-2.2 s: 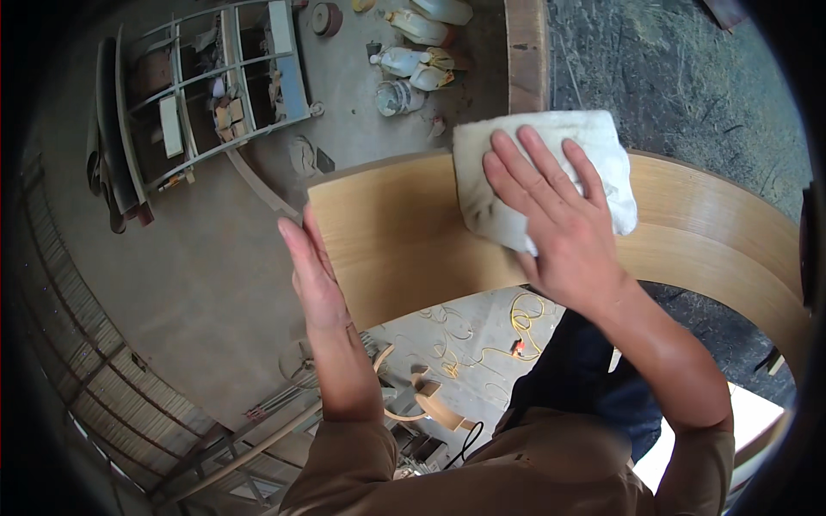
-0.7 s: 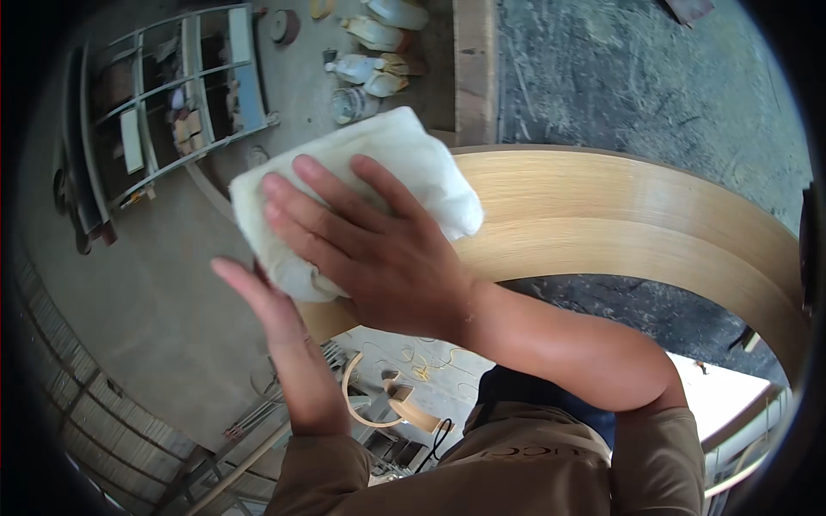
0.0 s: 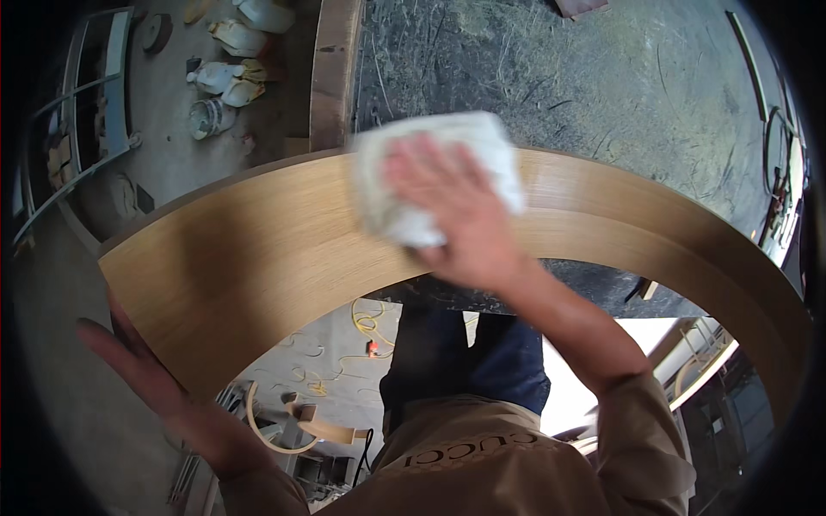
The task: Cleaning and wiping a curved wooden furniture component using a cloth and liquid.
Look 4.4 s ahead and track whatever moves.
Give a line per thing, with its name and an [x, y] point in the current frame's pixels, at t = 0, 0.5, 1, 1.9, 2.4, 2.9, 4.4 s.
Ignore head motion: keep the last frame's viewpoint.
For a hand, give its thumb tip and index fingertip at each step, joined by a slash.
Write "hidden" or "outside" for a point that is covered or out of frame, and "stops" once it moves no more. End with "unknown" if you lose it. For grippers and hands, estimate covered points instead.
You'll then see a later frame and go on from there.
white wiping cloth: [436, 174] [289, 268] [385, 252] [668, 277] [448, 250] [397, 268] [195, 224]
curved wooden furniture panel: [613, 213] [599, 215] [598, 213] [642, 201] [575, 219] [527, 260] [581, 246]
left hand: [91, 321]/[122, 262] [105, 280]/[132, 246] [96, 263]/[111, 234] [89, 231]/[119, 185] [123, 243]/[164, 208] [123, 246]/[173, 201] [140, 280]/[153, 226]
right hand: [421, 240]/[394, 169] [318, 351]/[246, 306] [390, 313]/[339, 272] [652, 292]/[646, 260] [443, 289]/[402, 251] [395, 309]/[347, 282] [189, 315]/[114, 258]

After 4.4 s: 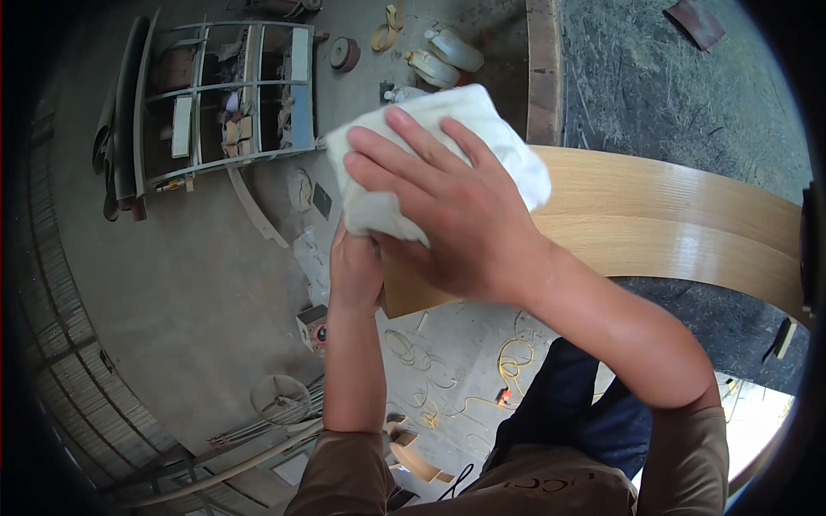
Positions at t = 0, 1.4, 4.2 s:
white wiping cloth: [436, 161] [451, 178] [780, 268]
curved wooden furniture panel: [729, 230] [741, 240] [789, 259]
left hand: [357, 198]/[378, 170] [329, 201]/[353, 182] unknown
right hand: [393, 243]/[353, 158] [434, 255]/[400, 182] [751, 287]/[773, 239]

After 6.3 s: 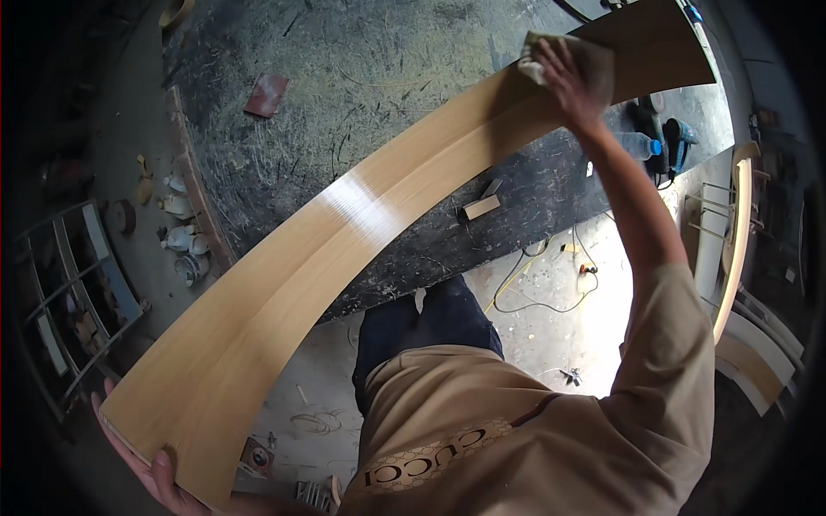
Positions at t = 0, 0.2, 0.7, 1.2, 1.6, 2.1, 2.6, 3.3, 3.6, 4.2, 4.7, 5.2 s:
white wiping cloth: [570, 68] [368, 185] [394, 173] [423, 165] [559, 57] [473, 113] [582, 57] [626, 57] [423, 174] [617, 26] [498, 105] [281, 325]
curved wooden furniture panel: [403, 181] [401, 177] [389, 180] [400, 177] [404, 175] [415, 170] [428, 159] [408, 165] [410, 178] [438, 153] [422, 167] [409, 182]
left hand: [158, 459]/[102, 405] [160, 451]/[101, 396] [168, 431]/[116, 391] [177, 438]/[119, 402] [187, 448]/[126, 407] [177, 429]/[124, 389] [176, 426]/[127, 385] [175, 462]/[123, 421] [175, 461]/[122, 422] [190, 429]/[137, 392] [188, 445]/[136, 401] [145, 429]/[133, 387]
right hand: [533, 81]/[516, 55] [345, 214]/[329, 184] [374, 207]/[362, 173] [411, 187]/[393, 160] [535, 54]/[522, 34] [457, 128]/[441, 106] [559, 62]/[551, 34] [600, 47]/[603, 11] [397, 189]/[398, 157] [591, 31]/[586, 3] [477, 119]/[474, 85] [287, 364]/[256, 341]

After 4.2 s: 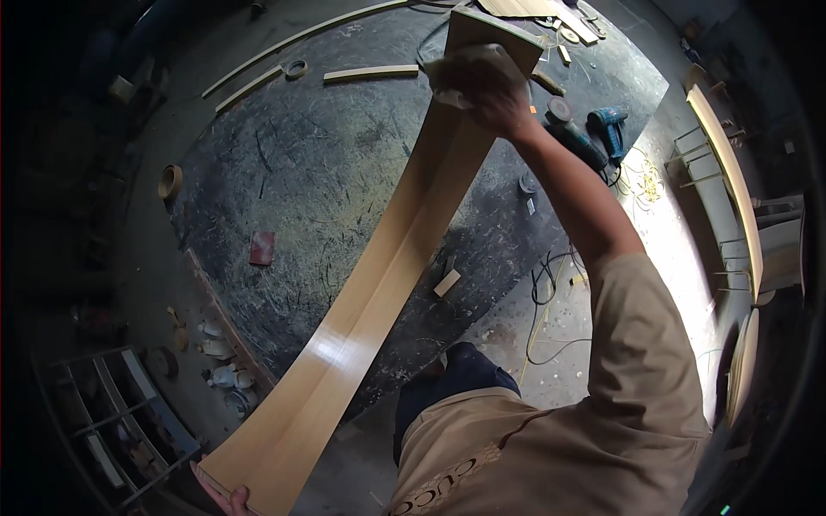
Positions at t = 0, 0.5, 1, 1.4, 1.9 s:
white wiping cloth: [478, 77] [434, 191] [312, 409] [361, 326] [445, 366]
curved wooden furniture panel: [394, 252] [387, 266] [380, 281] [384, 306] [377, 333]
left hand: [242, 486]/[198, 463] [239, 496]/[196, 468] [203, 489]/[194, 460] [223, 466]/[206, 445] [252, 460]/[229, 446]
right hand: [462, 95]/[444, 76] [424, 210]/[409, 184] [322, 438]/[295, 424] [350, 346]/[336, 326] [439, 342]/[427, 339]

